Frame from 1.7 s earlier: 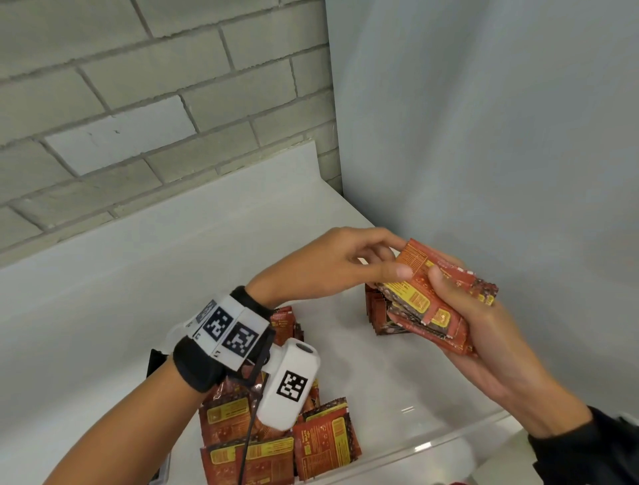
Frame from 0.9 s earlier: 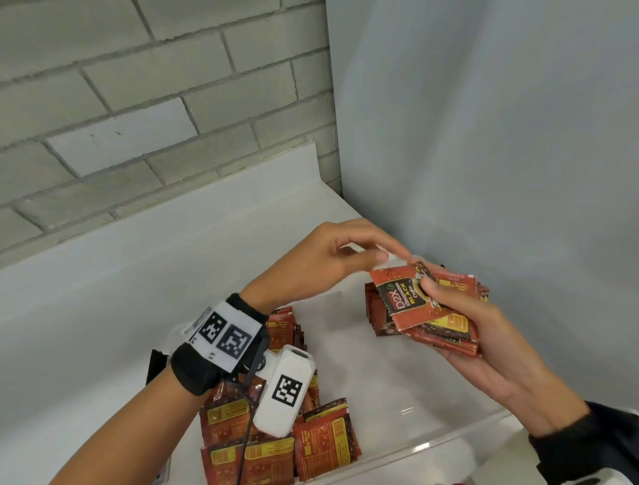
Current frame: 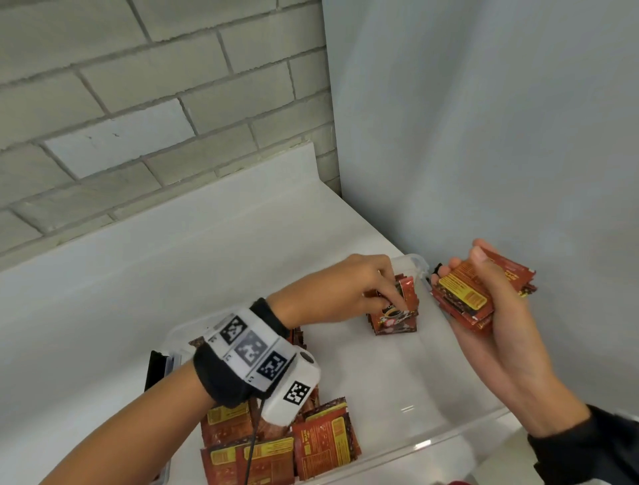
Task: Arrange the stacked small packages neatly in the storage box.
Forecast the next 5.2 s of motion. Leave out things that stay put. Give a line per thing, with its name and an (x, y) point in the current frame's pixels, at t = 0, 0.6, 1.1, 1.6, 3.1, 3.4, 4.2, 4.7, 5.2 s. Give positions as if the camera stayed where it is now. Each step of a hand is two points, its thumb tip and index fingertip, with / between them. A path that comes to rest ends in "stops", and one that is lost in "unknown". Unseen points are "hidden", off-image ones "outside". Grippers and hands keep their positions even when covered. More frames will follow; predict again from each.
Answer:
stack of red coffee sachets: (481, 287) (478, 289) (466, 291) (447, 308) (454, 308) (461, 305) (478, 293) (468, 295) (466, 306)
red coffee sachet: (395, 304) (403, 316) (408, 317) (398, 324) (398, 324) (398, 324) hidden hidden hidden
red coffee sachet: hidden hidden hidden (425, 288) (408, 285) (409, 281) (403, 321) (408, 328) (401, 335)
red coffee sachet: hidden hidden hidden hidden hidden hidden (474, 292) (468, 292) (440, 285)
left hand: (386, 305)/(407, 307) (390, 317)/(413, 320) (406, 330)/(421, 329) (395, 239)/(404, 246) (403, 290)/(403, 243) (396, 286)/(411, 264) (405, 325)/(409, 317) (406, 333)/(417, 325) (408, 298)/(403, 297)
right hand: (480, 253)/(477, 237) (477, 253)/(468, 239) (488, 250)/(457, 242) (434, 279)/(417, 246) (423, 292)/(410, 257) (430, 284)/(417, 250) (491, 251)/(469, 242) (503, 245)/(455, 243) (452, 279)/(439, 238)

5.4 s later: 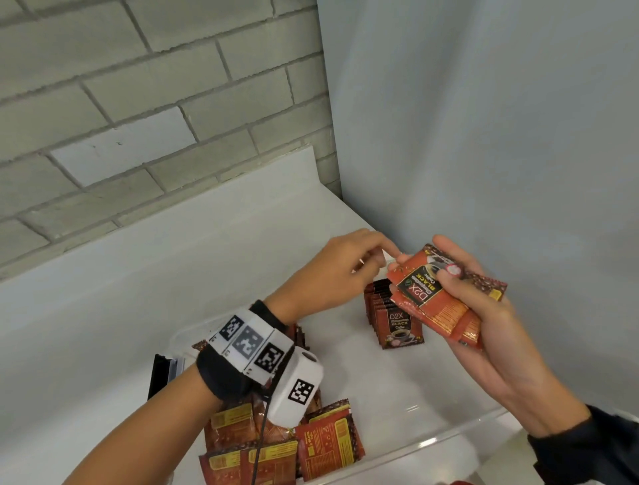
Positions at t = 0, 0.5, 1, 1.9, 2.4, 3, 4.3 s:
stack of red coffee sachets: (461, 307) (447, 314) (437, 321) (463, 298) (475, 295) (461, 293) (431, 311)
red coffee sachet: (429, 281) (420, 293) (419, 274) (380, 299) (401, 325) (404, 339) (385, 334)
red coffee sachet: hidden hidden hidden (463, 300) (476, 297) (462, 294) (415, 268)
left hand: (381, 255)/(398, 254) (402, 294)/(403, 266) (411, 286)/(408, 268) (371, 296)/(381, 281) (398, 323)/(414, 329) (410, 333)/(417, 337) (391, 269)/(406, 246)
right hand: (441, 274)/(430, 237) (434, 277)/(421, 256) (430, 284)/(402, 259) (448, 270)/(447, 247) (467, 260)/(464, 243) (517, 245)/(463, 234) (462, 263)/(383, 279)

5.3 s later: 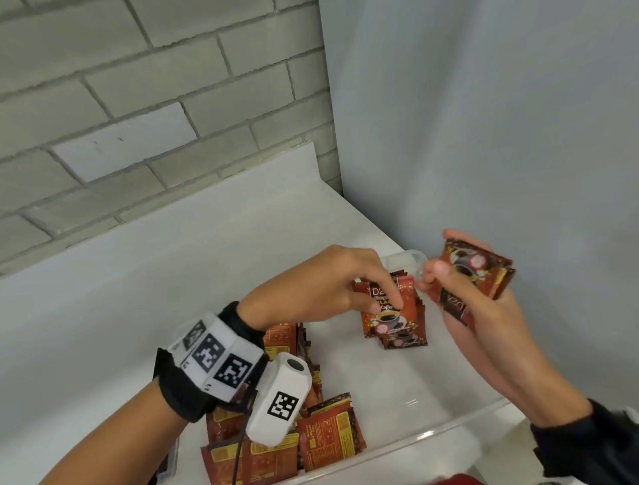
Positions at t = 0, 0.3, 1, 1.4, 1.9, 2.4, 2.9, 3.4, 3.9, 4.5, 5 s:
stack of red coffee sachets: (474, 281) (481, 280) (476, 281) (467, 282) (467, 291) (449, 298) (462, 290) (507, 277) (497, 280) (479, 279) (483, 275)
red coffee sachet: (387, 306) (401, 329) (409, 322) (414, 326) (402, 329) (402, 329) (402, 329) hidden hidden hidden hidden
red coffee sachet: (469, 279) (477, 278) (470, 279) (456, 281) (435, 275) (411, 267) (398, 287) (402, 314) (402, 328) (406, 331) (406, 334)
red coffee sachet: hidden hidden hidden hidden hidden hidden (462, 288) (508, 278) (497, 281) (472, 282) (445, 281)
left hand: (382, 309)/(402, 301) (391, 328)/(414, 324) (399, 325)/(414, 325) (415, 340)/(427, 333) (368, 272)/(383, 278) (395, 268)/(398, 237) (392, 271)/(402, 246) (399, 311)/(419, 301) (404, 326)/(423, 327) (402, 337)/(427, 330) (404, 340)/(433, 333)
right hand: (438, 268)/(439, 232) (461, 259)/(447, 228) (463, 253)/(447, 231) (479, 248)/(440, 236) (441, 279)/(426, 228) (423, 282)/(412, 244) (421, 283)/(418, 244) (480, 248)/(487, 228) (479, 248)/(473, 230) (466, 259)/(451, 231) (440, 273)/(437, 233)

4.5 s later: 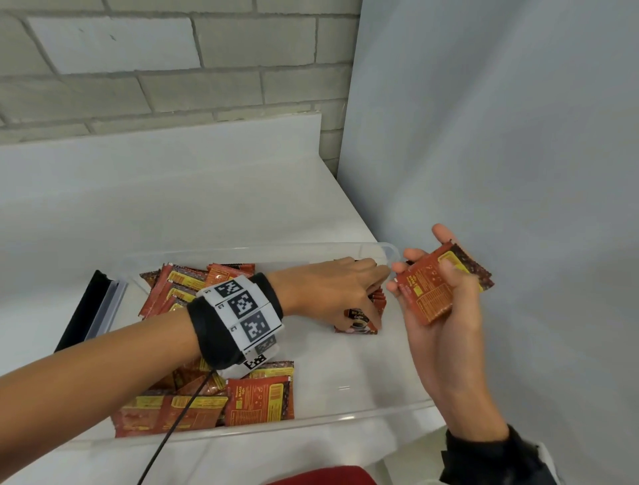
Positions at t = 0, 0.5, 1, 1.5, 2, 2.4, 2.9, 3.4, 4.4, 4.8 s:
stack of red coffee sachets: (444, 282) (449, 279) (444, 278) (421, 285) (426, 284) (425, 283) (453, 281) (449, 282) hidden hidden
red coffee sachet: (437, 282) (412, 276) (397, 264) (384, 241) (370, 255) (370, 252) (358, 356) (363, 318) (356, 322) (356, 322)
red coffee sachet: hidden (453, 277) (444, 278) (421, 285) (425, 283) (425, 283) (453, 281) (449, 281) (426, 272) (387, 258)
left hand: (354, 325)/(379, 324) (355, 328)/(384, 328) (356, 270)/(367, 258) (360, 242)/(371, 225) (350, 288)/(361, 271) (351, 257)/(373, 235) (346, 345)/(372, 353) (347, 316)/(365, 322) (379, 289)/(388, 272) (383, 233)/(395, 209)
right hand: (437, 259)/(431, 229) (409, 267)/(417, 228) (406, 263)/(408, 243) (407, 253)/(384, 252) (395, 267)/(395, 241) (388, 270)/(389, 237) (458, 251)/(437, 234) (457, 253)/(431, 234) (422, 256)/(402, 232) (406, 278)/(406, 286)

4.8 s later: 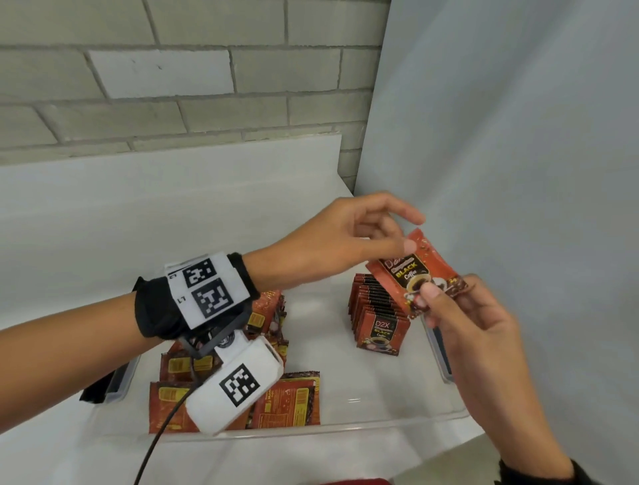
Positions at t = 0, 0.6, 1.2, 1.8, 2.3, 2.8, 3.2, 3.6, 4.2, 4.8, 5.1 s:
red coffee sachet: (415, 273) (404, 304) (382, 333) (364, 334) (367, 335) (374, 336) (375, 339) (365, 369) stops
bunch of red-orange coffee sachets: (257, 410) (257, 410) (257, 410) (257, 410) (257, 410) (257, 410) (257, 410) (257, 410) (213, 386) (217, 390) (225, 390)
left hand: (411, 249)/(422, 227) (399, 312)/(414, 246) (372, 359)/(362, 358) (345, 314)/(347, 298) unknown
right hand: (433, 292)/(432, 300) (425, 284)/(419, 280) (395, 337)/(397, 324) (370, 339)/(359, 325) (375, 348)/(371, 339) (385, 356)/(382, 352) (381, 352)/(375, 346) (291, 407)/(294, 353) (257, 408)/(257, 367) (241, 427)/(253, 383) (254, 417)/(255, 393)

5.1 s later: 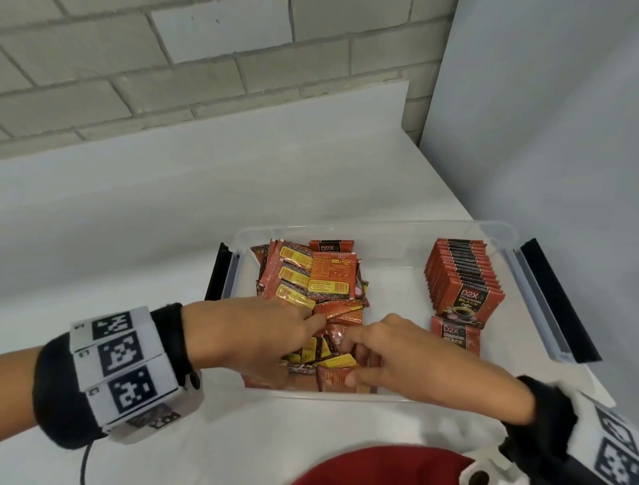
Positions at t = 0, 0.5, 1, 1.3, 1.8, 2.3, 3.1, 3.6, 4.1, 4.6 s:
red coffee sachet: (456, 336) (456, 336) (456, 336) (456, 336) (469, 355) (461, 359) (480, 304) (485, 312) stops
bunch of red-orange coffee sachets: (321, 355) (318, 321) (462, 243) (496, 258) (585, 266) (583, 264) (600, 263) (596, 262) (562, 223) (502, 226)
left hand: (295, 373)/(325, 325) (311, 304)/(328, 293) (450, 196)/(467, 151) (507, 142)/(500, 156) (461, 343)/(482, 335) (427, 363)/(451, 382) (460, 309)/(499, 314) (473, 319)/(522, 325) (512, 284)/(544, 205) (497, 227)/(520, 191)
right hand: (339, 378)/(337, 356) (348, 308)/(344, 316) (458, 240)/(461, 208) (479, 246)/(473, 204) (570, 256)/(585, 229) (562, 261)/(584, 233) (580, 259)/(607, 235) (584, 259)/(605, 235) (569, 210)/(554, 177) (511, 226)/(608, 168)

